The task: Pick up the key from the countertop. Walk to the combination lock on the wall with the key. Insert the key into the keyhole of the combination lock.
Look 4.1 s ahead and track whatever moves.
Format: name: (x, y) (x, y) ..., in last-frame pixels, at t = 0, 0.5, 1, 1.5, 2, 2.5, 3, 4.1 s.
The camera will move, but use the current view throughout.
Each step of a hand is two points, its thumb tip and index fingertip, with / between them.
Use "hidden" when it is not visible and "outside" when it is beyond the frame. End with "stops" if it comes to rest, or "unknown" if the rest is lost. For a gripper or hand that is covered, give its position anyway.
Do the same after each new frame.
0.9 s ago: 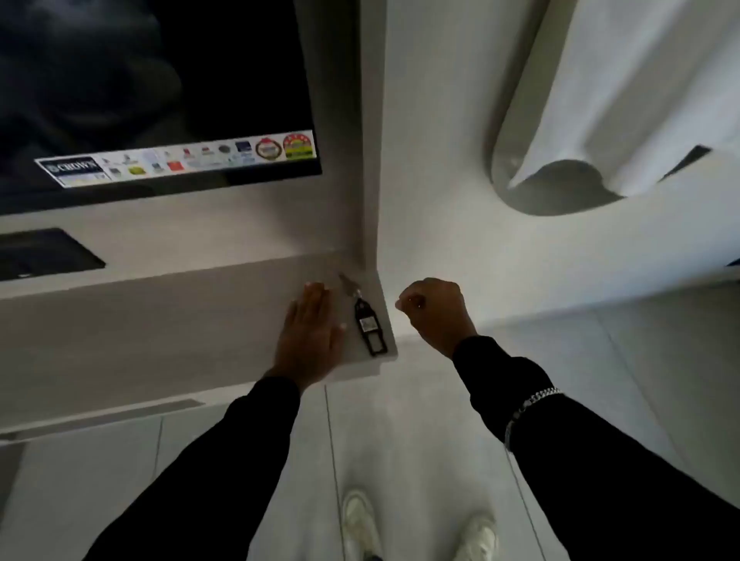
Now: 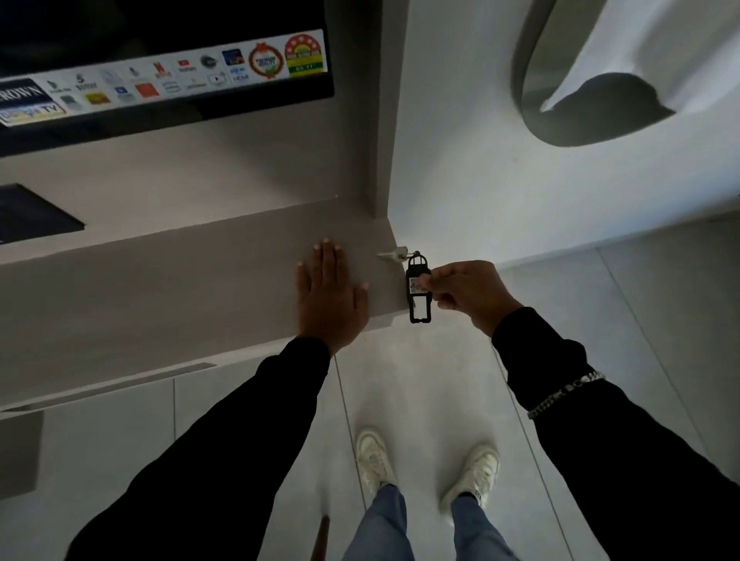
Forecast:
key with black keychain tag: (416, 283) (728, 367) outside outside outside outside outside outside
left hand: (359, 283)/(335, 252) (602, 314)/(584, 257) outside outside outside outside outside outside
right hand: (419, 282)/(426, 286) (704, 349)/(699, 345) outside outside outside outside outside outside

